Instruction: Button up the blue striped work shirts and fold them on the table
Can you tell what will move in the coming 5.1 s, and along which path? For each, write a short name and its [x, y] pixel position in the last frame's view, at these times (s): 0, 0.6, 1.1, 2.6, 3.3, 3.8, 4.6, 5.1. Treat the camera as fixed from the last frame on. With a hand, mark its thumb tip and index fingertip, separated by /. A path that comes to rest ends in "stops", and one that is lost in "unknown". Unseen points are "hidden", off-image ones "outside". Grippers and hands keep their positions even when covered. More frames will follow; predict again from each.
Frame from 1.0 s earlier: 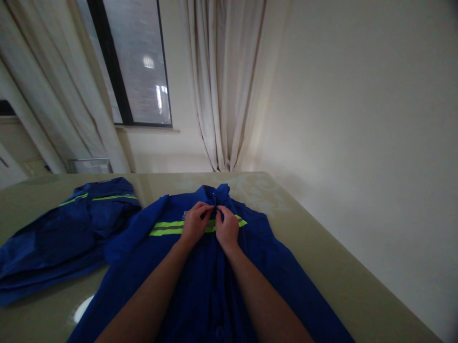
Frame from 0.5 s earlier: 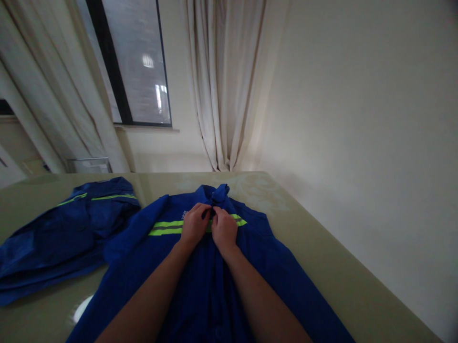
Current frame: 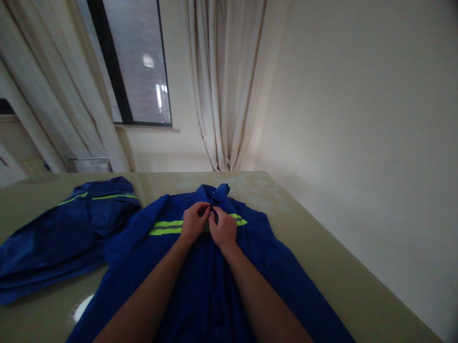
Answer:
left hand: [210, 208]/[211, 206] [212, 212]/[213, 209] [210, 211]/[213, 210] [206, 214]/[211, 208] [203, 224]/[210, 207] [212, 232]/[212, 228] [203, 226]/[207, 221] [217, 235]/[216, 220]
right hand: [213, 213]/[211, 208] [218, 211]/[216, 211] [220, 209]/[215, 210] [217, 213]/[210, 210] [215, 211]/[210, 212] [230, 199]/[228, 194] [262, 200]/[263, 201] [297, 211]/[297, 206]

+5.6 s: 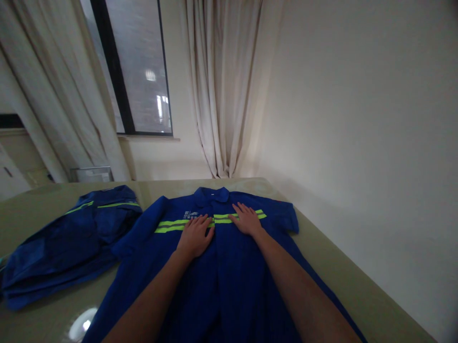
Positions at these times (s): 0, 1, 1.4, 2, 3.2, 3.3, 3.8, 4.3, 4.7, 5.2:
left hand: [213, 228]/[214, 220] [175, 225]/[179, 213] [172, 216]/[173, 217] [181, 221]/[176, 223] [195, 229]/[193, 217] [192, 228]/[193, 219] [215, 294]/[219, 263] [174, 297]/[176, 264] [135, 284]/[129, 260] [140, 283]/[155, 265]
right hand: [229, 216]/[232, 206] [213, 237]/[214, 222] [212, 235]/[213, 222] [212, 235]/[214, 222] [213, 234]/[215, 220] [213, 232]/[215, 218] [221, 222]/[218, 218] [238, 281]/[237, 252] [272, 259]/[278, 239] [245, 247]/[247, 231]

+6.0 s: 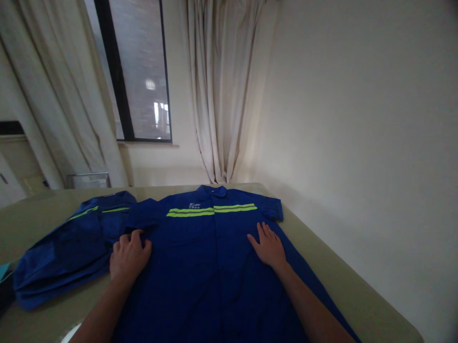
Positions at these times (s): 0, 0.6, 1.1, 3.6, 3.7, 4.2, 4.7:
blue work shirt with wide reflective stripes: [217, 265] [217, 262] [217, 263] [239, 257] [238, 258] [233, 261] [241, 267]
left hand: [147, 238]/[141, 233] [146, 234]/[145, 231] [155, 235]/[156, 234] [252, 220]/[250, 219] [251, 220]/[246, 221] [242, 223]/[242, 224] [224, 192]/[233, 189]
right hand: [249, 235]/[259, 224] [280, 229]/[283, 231] [281, 227]/[281, 229] [257, 242]/[250, 243] [256, 242]/[249, 243] [254, 245]/[250, 245] [257, 252]/[249, 249]

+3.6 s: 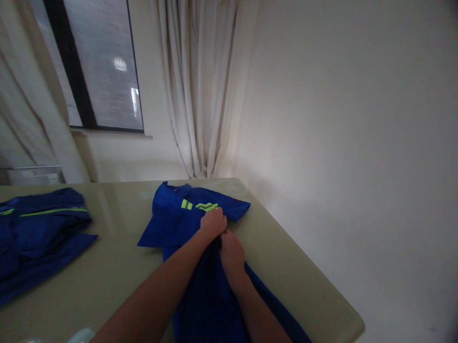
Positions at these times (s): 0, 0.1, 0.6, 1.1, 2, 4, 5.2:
blue work shirt with wide reflective stripes: [204, 257] [202, 258] [196, 262] [197, 272] [165, 265] [123, 279] [166, 258]
left hand: [221, 217]/[220, 216] [220, 217]/[216, 218] [210, 221]/[211, 221] [185, 188]/[197, 184] [98, 156]/[129, 159] [58, 160]/[67, 156] outside/[82, 319]
right hand: [224, 240]/[217, 242] [222, 241]/[215, 242] [219, 244]/[216, 243] [216, 253]/[209, 250] [234, 256]/[235, 254] [191, 199]/[190, 201] [239, 267]/[230, 265]

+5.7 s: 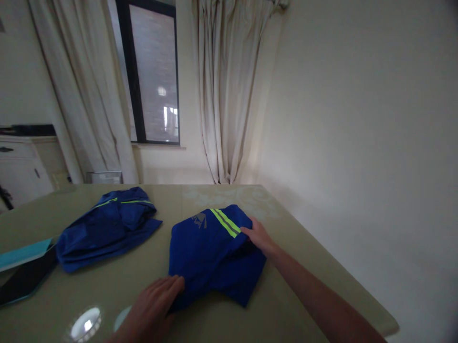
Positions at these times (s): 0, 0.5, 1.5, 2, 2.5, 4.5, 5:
blue work shirt with wide reflective stripes: [213, 255] [216, 259] [219, 263] [221, 266] [241, 262] [263, 204] [263, 204]
blue striped work shirt with chest pockets: [109, 227] [109, 227] [109, 227] [109, 227] [109, 227] [218, 246] [210, 250]
right hand: [239, 224]/[242, 219] [258, 247]/[257, 231] [247, 280]/[243, 272] [255, 289]/[252, 287] [207, 289]/[214, 259] [232, 228]/[230, 224] unknown

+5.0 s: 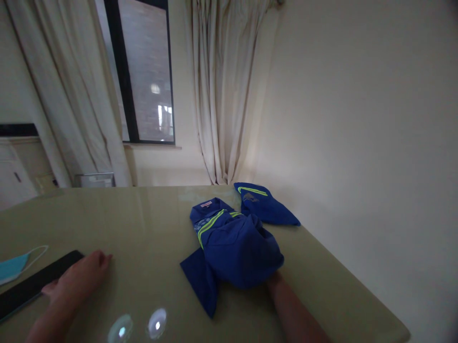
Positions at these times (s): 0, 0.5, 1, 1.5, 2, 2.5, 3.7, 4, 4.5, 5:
blue striped work shirt with chest pockets: [209, 259] [200, 265] [192, 278] [195, 295] [205, 310] [194, 240] [178, 251] [194, 266] [192, 253] [186, 243]

